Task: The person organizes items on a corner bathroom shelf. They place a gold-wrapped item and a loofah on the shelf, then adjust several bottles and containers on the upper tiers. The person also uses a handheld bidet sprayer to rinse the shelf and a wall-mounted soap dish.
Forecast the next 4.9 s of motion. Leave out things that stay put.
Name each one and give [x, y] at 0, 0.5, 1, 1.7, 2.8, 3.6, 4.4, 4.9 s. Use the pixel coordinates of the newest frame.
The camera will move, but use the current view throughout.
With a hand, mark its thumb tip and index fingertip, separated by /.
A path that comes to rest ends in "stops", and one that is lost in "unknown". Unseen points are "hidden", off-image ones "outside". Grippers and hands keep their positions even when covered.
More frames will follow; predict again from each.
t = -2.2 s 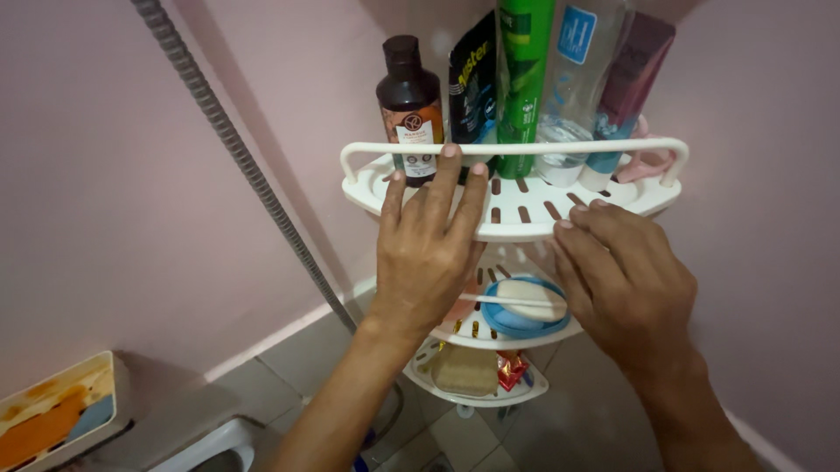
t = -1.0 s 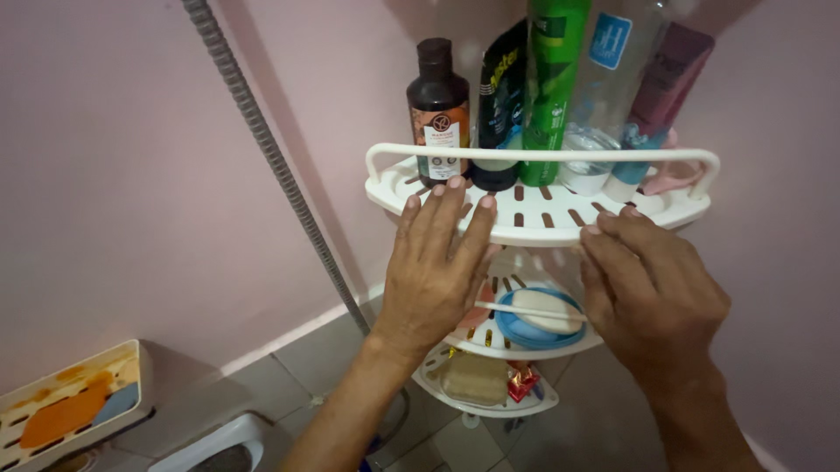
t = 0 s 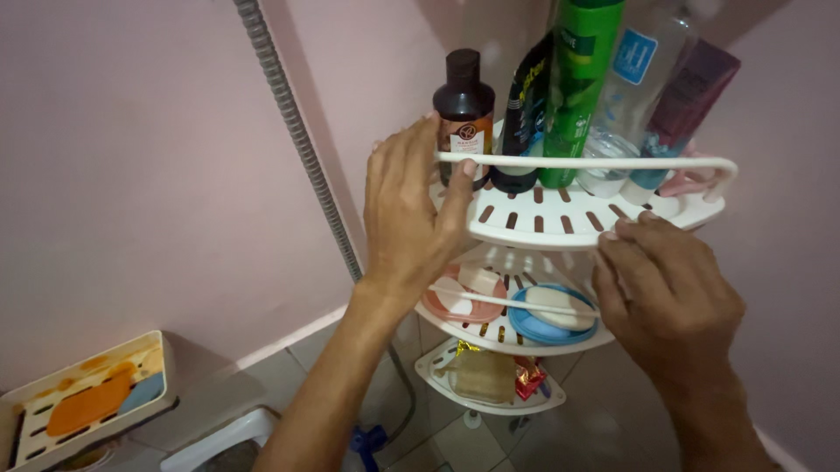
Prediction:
pink and blue Pond's tube: [682, 118] [682, 118] [682, 118] [682, 118] [682, 118] [688, 102] [676, 123] [669, 93]
black Master face wash tube: [525, 113] [525, 113] [536, 94] [516, 90] [518, 111] stops
left hand: [467, 166]/[431, 117] [464, 170]/[434, 126] [467, 163]/[433, 124] [473, 174]/[433, 131] [530, 243]/[528, 192] [553, 256]/[551, 201] [533, 281]/[525, 226] [528, 282]/[525, 224]
right hand: [596, 252]/[604, 239] [551, 191]/[580, 166] [506, 99]/[553, 123] [510, 99]/[549, 121] [663, 162]/[796, 48] [651, 139]/[700, 97] [659, 145]/[690, 124] [654, 121]/[685, 100]

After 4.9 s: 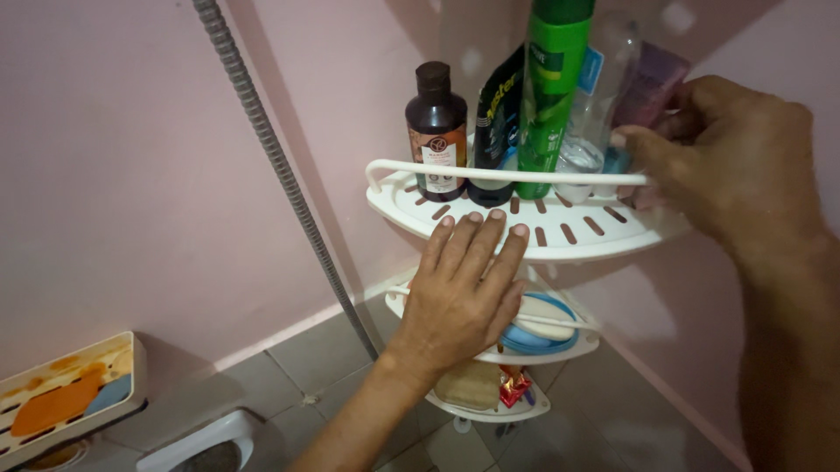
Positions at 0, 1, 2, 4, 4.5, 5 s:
left hand: [519, 284]/[516, 229] [521, 268]/[516, 199] outside outside outside [478, 201]/[470, 113]
right hand: [633, 137]/[661, 119] [680, 87]/[744, 27] outside unknown

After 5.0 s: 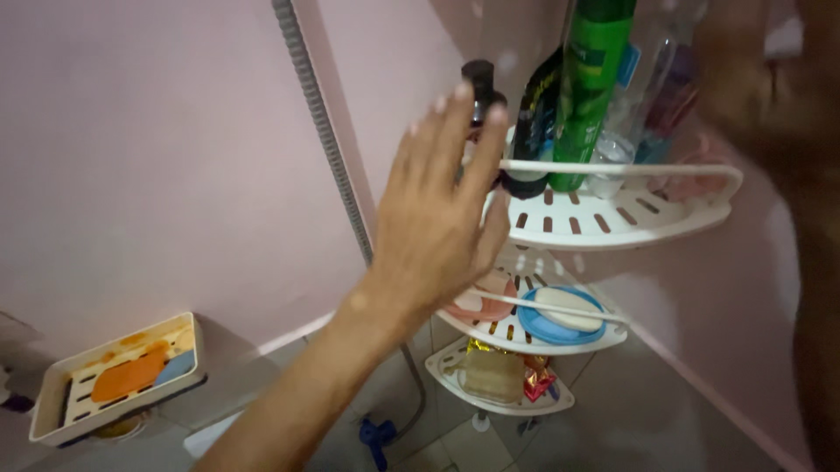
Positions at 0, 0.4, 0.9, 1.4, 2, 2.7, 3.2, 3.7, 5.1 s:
left hand: [498, 193]/[493, 109] [472, 314]/[461, 263] [450, 442]/[440, 406] outside/[446, 467] outside outside outside outside outside
right hand: [687, 60]/[698, 35] [610, 252]/[616, 242] [520, 419]/[520, 407] [514, 461]/[515, 445] outside outside outside outside outside

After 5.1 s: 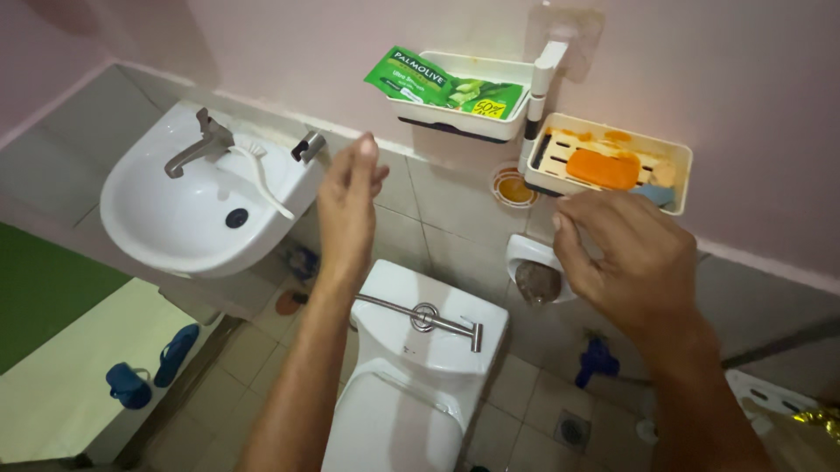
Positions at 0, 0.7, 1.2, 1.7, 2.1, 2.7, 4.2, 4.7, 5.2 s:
green Palmolive sachet: [444, 85] [440, 88] [381, 77] [381, 182] [447, 292] [534, 436] hidden hidden hidden
red and gold foil packet: [820, 420] [820, 420] [820, 420] [820, 420] [820, 420] [820, 420] [820, 420] [820, 420] outside
left hand: [364, 148]/[370, 142] [391, 86]/[397, 90] [327, 105]/[344, 115] [329, 205]/[343, 207] [396, 295]/[411, 304] [502, 420]/[512, 428] outside outside outside
right hand: [563, 215]/[567, 205] [503, 182]/[506, 169] [507, 178]/[507, 167] [479, 211]/[487, 176] [470, 300]/[479, 264] outside/[580, 468] outside outside outside

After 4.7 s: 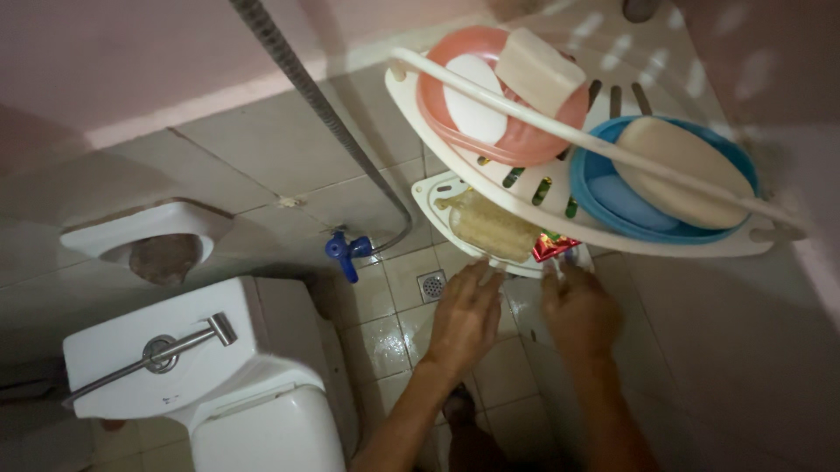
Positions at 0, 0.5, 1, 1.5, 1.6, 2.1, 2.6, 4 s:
red and gold foil packet: [553, 245] [548, 241] [545, 234] [501, 161] stops
left hand: [497, 299]/[499, 269] [490, 299]/[493, 271] [487, 298]/[486, 266] [483, 305]/[481, 275] [478, 309]/[477, 280] [382, 398]/[376, 368] outside outside
right hand: [551, 265]/[559, 260] [542, 254]/[554, 254] [547, 238]/[555, 231] [550, 248]/[566, 225] [558, 252]/[573, 228] [462, 336]/[467, 312] [277, 451]/[271, 428] outside

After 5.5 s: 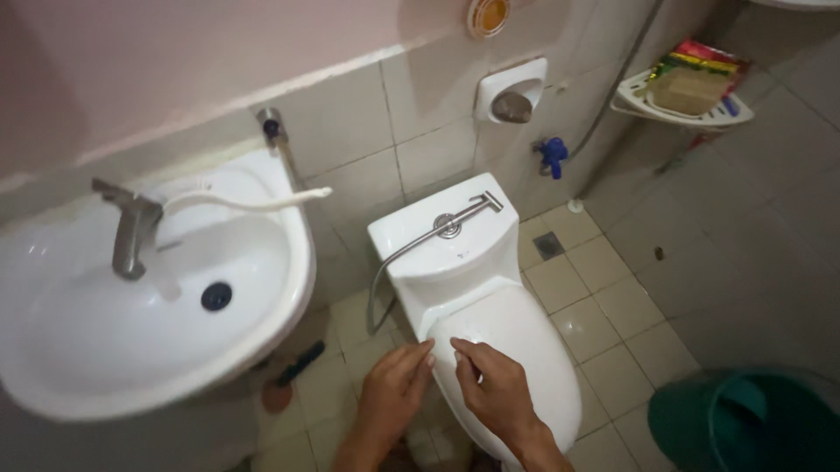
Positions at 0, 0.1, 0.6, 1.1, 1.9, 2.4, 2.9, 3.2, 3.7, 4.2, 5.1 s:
chrome bidet sprayer: [471, 211] [471, 211] [471, 211] [471, 211] [471, 211] [490, 224] [474, 260] [437, 246] [435, 234] [430, 170] [382, 66]
left hand: [429, 362]/[430, 345] [422, 349]/[423, 331] [395, 297]/[399, 274] [419, 305]/[426, 280] [425, 324]/[430, 303] [434, 354]/[439, 334] [424, 308]/[422, 288] [417, 275]/[427, 257] [409, 252]/[425, 254] [399, 187]/[424, 202] [348, 81]/[395, 103]
right hand: [460, 357]/[455, 340] [448, 337]/[444, 320] [409, 264]/[412, 248] [424, 225]/[430, 213] [471, 225]/[487, 238] [470, 227]/[475, 247] [454, 279]/[455, 285] [416, 270]/[421, 263] [448, 251]/[442, 242] [464, 122]/[463, 112] outside

